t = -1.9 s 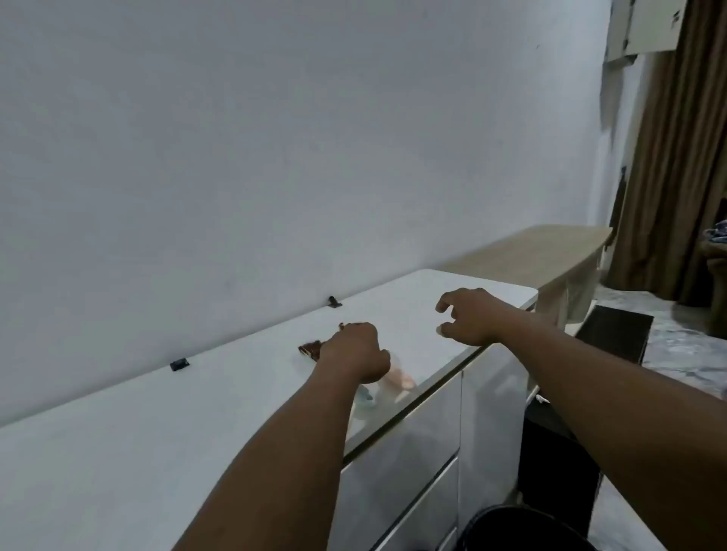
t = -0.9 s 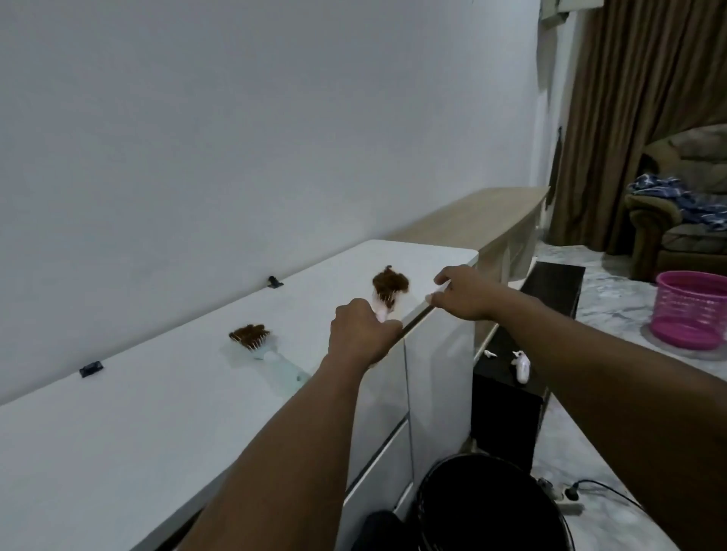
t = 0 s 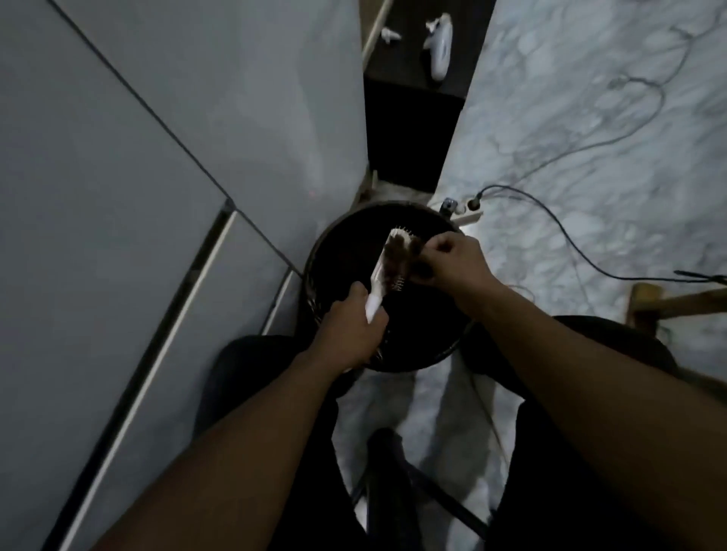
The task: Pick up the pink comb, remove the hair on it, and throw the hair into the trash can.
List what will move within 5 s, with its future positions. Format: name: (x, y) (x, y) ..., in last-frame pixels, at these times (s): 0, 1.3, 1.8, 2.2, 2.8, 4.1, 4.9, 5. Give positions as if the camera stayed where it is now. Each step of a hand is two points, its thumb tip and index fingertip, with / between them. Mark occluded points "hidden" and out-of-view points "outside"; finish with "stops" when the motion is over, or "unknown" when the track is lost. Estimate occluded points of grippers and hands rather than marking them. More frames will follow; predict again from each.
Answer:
pink hairbrush: (379, 290) (387, 272) (383, 270) (384, 270) (381, 268) (379, 275) (389, 270) (389, 269)
brown hair clump: (400, 257) (402, 247) (401, 251) (406, 247) (407, 240) (394, 245) (422, 231) (426, 231)
left hand: (383, 308)/(370, 313) (394, 288)/(386, 290) (392, 285)/(383, 288) (392, 285)/(384, 287) (392, 280)/(386, 288) (387, 286)/(383, 292) (394, 285)/(386, 287) (394, 284)/(386, 287)
right hand: (418, 255)/(426, 261) (410, 223)/(410, 237) (405, 228)/(404, 237) (399, 238)/(402, 239) (396, 236)/(395, 237) (375, 254)/(379, 244) (398, 240)/(402, 240) (403, 236)/(405, 236)

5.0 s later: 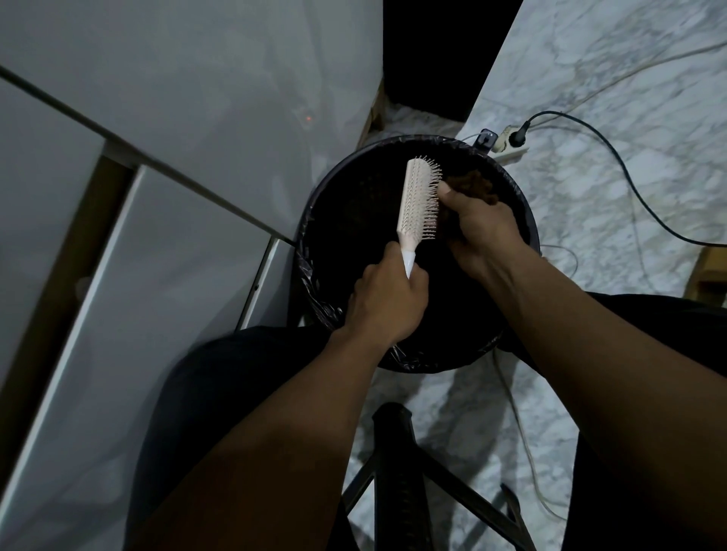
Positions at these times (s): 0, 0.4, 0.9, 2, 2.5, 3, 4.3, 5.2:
pink hairbrush: (410, 237) (412, 243) (385, 243) (408, 246) (420, 256) (408, 249) (403, 247) (375, 264)
brown hair clump: (470, 186) (478, 177) (462, 200) hidden hidden hidden hidden hidden
left hand: (419, 262)/(407, 265) (422, 267)/(411, 272) (397, 261)/(394, 269) (417, 266)/(413, 281) (427, 277)/(420, 292) (416, 267)/(415, 283) (414, 260)/(413, 272) (387, 275)/(378, 281)
right hand: (434, 191)/(435, 191) (442, 181)/(446, 187) (434, 216)/(441, 219) (448, 175)/(460, 177) (458, 170)/(453, 188) (438, 190)/(435, 212) (419, 183)/(412, 223) (441, 230)/(450, 214)

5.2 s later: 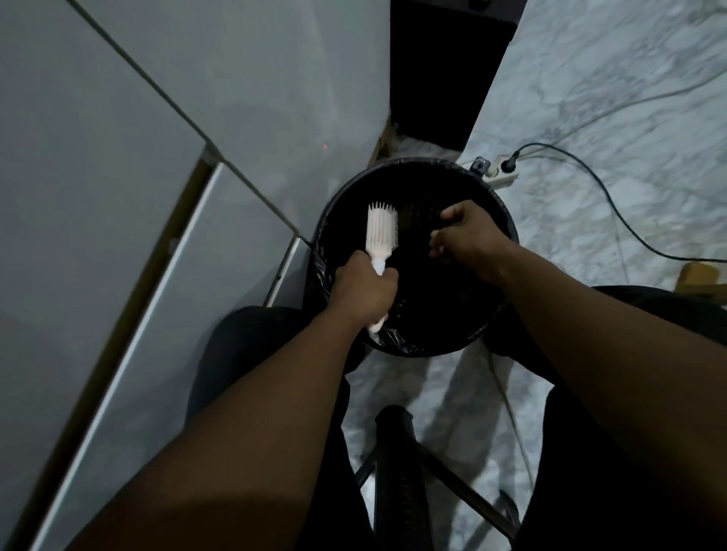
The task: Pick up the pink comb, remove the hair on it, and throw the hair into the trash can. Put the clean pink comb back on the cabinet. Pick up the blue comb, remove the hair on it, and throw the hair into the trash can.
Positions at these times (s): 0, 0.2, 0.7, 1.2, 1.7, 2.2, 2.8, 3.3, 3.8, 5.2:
left hand: (388, 268)/(381, 274) (375, 269)/(368, 285) unknown
right hand: (434, 233)/(443, 220) (435, 218)/(446, 214) unknown

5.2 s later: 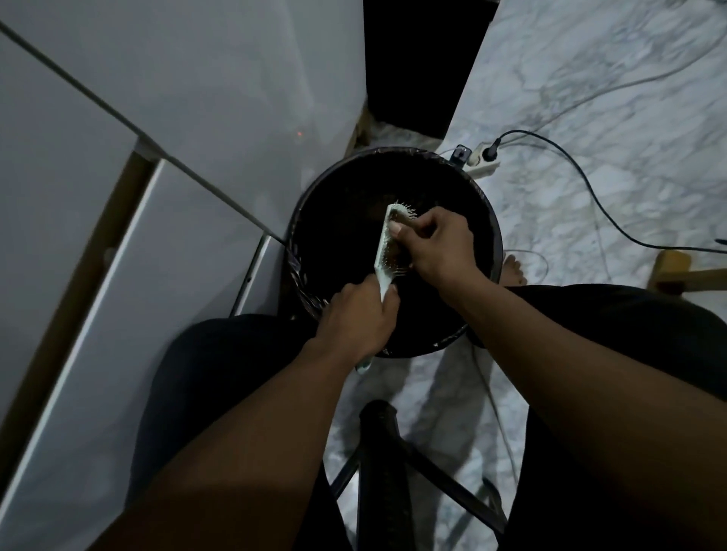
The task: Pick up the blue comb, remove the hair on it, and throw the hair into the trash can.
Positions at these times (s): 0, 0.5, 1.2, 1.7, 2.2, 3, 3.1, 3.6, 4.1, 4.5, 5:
light blue hairbrush: (383, 281) (385, 279) (374, 270) (374, 275) (370, 273) (368, 267) (365, 268) (367, 268) (369, 270) (373, 271) (375, 275)
brown hair clump: (399, 244) (401, 240) (399, 223) (398, 225) (402, 228) (425, 216) (424, 210) (431, 212) (433, 208) (428, 207) (417, 210)
left hand: (396, 282)/(381, 294) (396, 279)/(382, 295) (385, 265)/(378, 298) (386, 270)/(379, 303) (382, 269)/(377, 302) (381, 259)/(377, 293) (379, 261)/(376, 294) (380, 261)/(378, 295) (381, 263)/(379, 296) (386, 265)/(381, 299) (387, 270)/(380, 301)
right hand: (392, 223)/(413, 234) (389, 206)/(402, 217) (391, 222)/(395, 225) (380, 231)/(392, 230) (370, 233)/(384, 222) (393, 227)/(395, 227) (389, 218)/(389, 223) (398, 219)/(397, 226) (394, 217)/(392, 227) (394, 219)/(395, 227) (384, 222)/(395, 222)

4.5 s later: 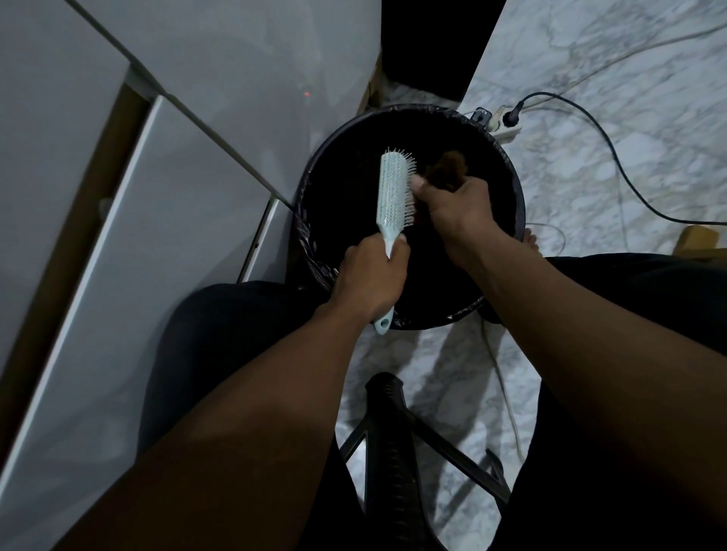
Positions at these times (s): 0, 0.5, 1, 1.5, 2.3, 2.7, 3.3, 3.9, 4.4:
light blue hairbrush: (390, 236) (391, 240) (381, 236) (385, 238) (392, 243) (386, 237) (395, 240) (374, 244) outside
brown hair clump: (448, 170) (435, 174) (474, 167) hidden hidden hidden hidden hidden hidden
left hand: (401, 232)/(395, 267) (402, 237)/(394, 270) (393, 229)/(392, 265) (396, 231)/(395, 265) (402, 241)/(397, 271) (398, 229)/(397, 263) (406, 232)/(403, 268) (388, 246)/(374, 257) outside
right hand: (411, 183)/(411, 192) (400, 185)/(412, 186) (435, 177)/(444, 189) (384, 179)/(403, 188) (392, 180)/(417, 216) (421, 167)/(426, 191) (394, 182)/(408, 190) (421, 212)/(430, 186) outside

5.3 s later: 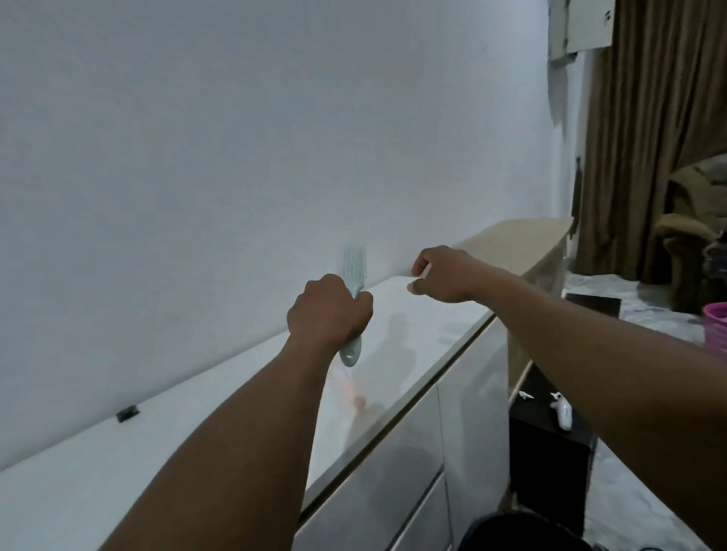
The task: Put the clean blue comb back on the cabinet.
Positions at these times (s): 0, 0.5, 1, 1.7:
light blue hairbrush: (354, 304) (281, 384) (211, 410) (188, 452)
left hand: (360, 292)/(343, 303) (287, 373)/(271, 378) (215, 399)/(202, 405) (191, 405)/(162, 414)
right hand: (407, 285)/(415, 276) (322, 367)/(337, 353) (279, 380)/(286, 364) (250, 389)/(261, 372)

